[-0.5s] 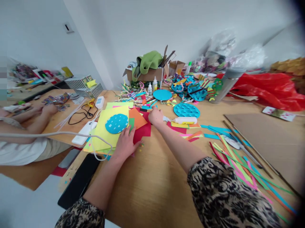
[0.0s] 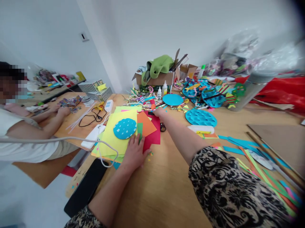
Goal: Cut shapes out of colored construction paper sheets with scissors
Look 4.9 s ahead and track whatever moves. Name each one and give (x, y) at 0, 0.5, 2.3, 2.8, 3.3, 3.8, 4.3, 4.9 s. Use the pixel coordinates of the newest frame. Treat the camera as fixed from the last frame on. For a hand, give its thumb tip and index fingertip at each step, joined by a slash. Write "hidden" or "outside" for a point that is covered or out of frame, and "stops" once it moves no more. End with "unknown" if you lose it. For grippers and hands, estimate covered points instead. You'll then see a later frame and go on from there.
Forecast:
black smartphone: hidden hidden (112, 215) (140, 137) (125, 117) (128, 117) stops
light green paper strip: (194, 149) (194, 149) (194, 149) (194, 149) (194, 149) (194, 149) (194, 149) (197, 155)
pink paper strip: (194, 147) (194, 147) (194, 147) (194, 147) (194, 147) (194, 147) (194, 147) (199, 159)
orange paper strip: (204, 154) (204, 154) (204, 154) (204, 154) (204, 154) (204, 154) (204, 154) (211, 150)
left hand: (151, 149)/(144, 137) (150, 148)/(144, 138) (88, 203)/(95, 196) (132, 148)/(133, 145) (126, 114)/(128, 113) (137, 117)/(135, 114) (174, 168)/(175, 158) (200, 159)/(205, 155)

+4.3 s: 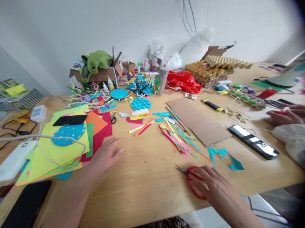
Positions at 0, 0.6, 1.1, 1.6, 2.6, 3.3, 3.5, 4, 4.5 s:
white glue bottle with yellow label: (140, 113) (140, 113) (140, 113) (140, 113) (140, 113) (140, 113) (136, 114) (150, 100) (154, 104)
light green paper strip: (137, 129) (138, 131) (139, 134) (141, 134) (137, 137) stops
pink paper strip: (136, 127) (140, 134) (144, 141) (143, 139) (137, 143) (160, 154) (155, 155) stops
orange paper strip: (142, 129) (146, 125) (138, 142) (145, 136) (162, 141) (159, 148) stops
red paper strip: (145, 129) (148, 127) (143, 144) (141, 142) (161, 144) (156, 147) stops
left hand: (122, 148)/(124, 140) (142, 134)/(146, 130) (133, 154)/(142, 153) (132, 144)/(137, 140) (158, 148)/(156, 145) (156, 150)/(154, 138) (147, 148)/(144, 138) (142, 143)/(143, 136) (93, 161)/(93, 144)
right hand: (191, 178)/(189, 173) (172, 184)/(167, 178) (168, 180)/(164, 181) (169, 180)/(165, 179) (183, 175)/(180, 171) (154, 126)/(150, 124) (141, 113)/(136, 110) (153, 104)/(151, 99) (152, 104)/(154, 100)

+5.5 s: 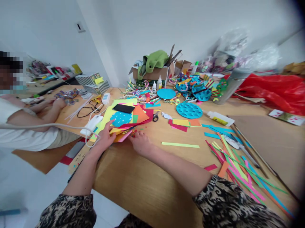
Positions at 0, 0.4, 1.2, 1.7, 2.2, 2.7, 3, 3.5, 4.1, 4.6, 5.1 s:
stack of colored paper sheets: (121, 122) (121, 119) (123, 112) (124, 112) (121, 123) stops
white patterned paper cutout: (232, 142) (232, 142) (232, 142) (232, 142) (232, 142) (232, 142) (232, 142) (232, 142) (232, 140) (232, 139) (237, 136)
small yellow paper rectangle: (181, 122) (181, 122) (181, 122) (181, 122) (181, 122) (182, 121) (183, 121) (179, 126) (181, 132) stops
small orange paper piece: (195, 123) (195, 123) (195, 123) (195, 123) (195, 123) (196, 123) (197, 124) (194, 124) (189, 126) stops
left hand: (115, 133)/(113, 120) (112, 132)/(112, 122) (106, 125)/(103, 120) (107, 126)/(105, 120) (115, 142)/(118, 136) (115, 149)/(124, 136) (127, 146)/(135, 135) (164, 147)/(177, 138) (170, 151)/(182, 145) (170, 152)/(182, 147) (170, 152)/(183, 147)
right hand: (134, 141)/(129, 137) (130, 137)/(125, 133) (140, 132)/(140, 131) (123, 137)/(125, 127) (161, 118)/(160, 118) (170, 109)/(170, 105) (180, 117)/(180, 115) (179, 131)/(181, 128) (234, 145)/(231, 140) (234, 146)/(230, 140) (234, 138)/(239, 138)

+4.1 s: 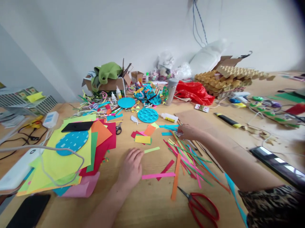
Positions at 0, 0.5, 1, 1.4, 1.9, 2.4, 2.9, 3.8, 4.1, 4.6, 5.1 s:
red-handled scissors: (193, 201) (193, 201) (193, 201) (193, 201) (193, 201) (193, 201) (193, 201) (194, 203) (195, 202) (201, 209) (223, 206)
light green paper strip: (150, 150) (150, 150) (150, 150) (150, 150) (150, 150) (150, 150) (150, 150) (149, 148) (143, 152) (142, 149) (162, 167)
pink paper strip: (159, 175) (159, 175) (159, 175) (159, 175) (159, 175) (159, 175) (159, 175) (159, 175) (159, 175) (159, 175) (168, 175)
white patterned paper cutout: (179, 134) (179, 133) (181, 130) (182, 124) (139, 118) (133, 119) stops
small yellow paper rectangle: (142, 139) (142, 139) (142, 139) (142, 139) (142, 139) (142, 139) (142, 139) (142, 139) (142, 139) (134, 139) (134, 139)
left hand: (136, 163)/(145, 153) (136, 164)/(145, 154) (136, 163)/(146, 155) (136, 164)/(145, 155) (136, 164)/(145, 156) (135, 163)/(143, 154) (134, 158)/(140, 153) (150, 170)/(145, 151) (155, 177)/(152, 160) (148, 165)/(148, 161) (163, 178)/(157, 160)
right hand: (181, 137)/(179, 134) (181, 138)/(179, 134) (180, 132)/(182, 131) (183, 124)/(183, 125) (139, 118)/(140, 116) (135, 122)/(136, 119) (156, 135)/(153, 131) (193, 206)/(185, 188) (197, 212)/(189, 199) (208, 216)/(198, 203) (226, 214)/(217, 198)

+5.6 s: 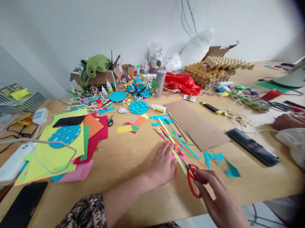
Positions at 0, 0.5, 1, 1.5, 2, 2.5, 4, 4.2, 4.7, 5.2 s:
red-handled scissors: (191, 172) (155, 158) (155, 158) (155, 158) (155, 158) (155, 158) (159, 159) (160, 160) (171, 164) (186, 140)
light green paper strip: (178, 158) (166, 154) stops
pink paper strip: (173, 158) (153, 161) stops
small green paper rectangle: (134, 128) (134, 128) (134, 128) (134, 128) (135, 131) (137, 169) (136, 164) (137, 164) (137, 161) (128, 154)
small yellow paper rectangle: (124, 129) (124, 129) (124, 129) (124, 129) (128, 131) (128, 173) (125, 173) stops
small red paper rectangle: (126, 125) (126, 125) (126, 125) (126, 125) (128, 143) (131, 176) (130, 172) stops
small orange paper piece: (140, 121) (140, 121) (140, 121) (140, 121) (137, 124) (135, 149) hidden hidden hidden (134, 154)
left hand: (176, 160)/(173, 145) (129, 146)/(131, 136) (119, 129)/(120, 127) (112, 124)/(112, 125) (132, 134)/(132, 129) (133, 159)/(133, 157) (135, 163)/(136, 159) (137, 161)/(136, 159) (136, 158)/(134, 158) (129, 146)/(126, 145)
right hand: (197, 181)/(191, 171) (161, 169)/(157, 167) (151, 124)/(151, 125) (158, 107)/(159, 106) (140, 125)/(138, 123) (137, 148)/(132, 141) (164, 159)/(165, 164) (166, 160)/(169, 166) (177, 164)/(175, 165) (180, 136)/(189, 123)

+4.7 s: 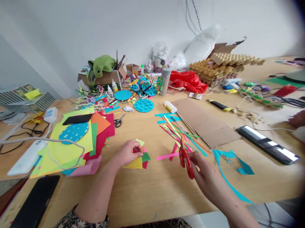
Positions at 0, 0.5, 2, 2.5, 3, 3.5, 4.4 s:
red-handled scissors: (184, 156) (199, 130) (148, 140) (153, 138) stops
small green paper rectangle: (145, 157) (136, 149) (141, 143) (133, 124) (141, 122) stops
left hand: (143, 154)/(142, 154) (137, 142)/(133, 141) (146, 148)/(144, 150) (140, 126)/(139, 127) (147, 124)/(146, 124) stops
right hand: (187, 160)/(184, 161) (189, 130)/(198, 118) (144, 139)/(148, 130) (147, 136)/(152, 141) (148, 134)/(151, 144) stops

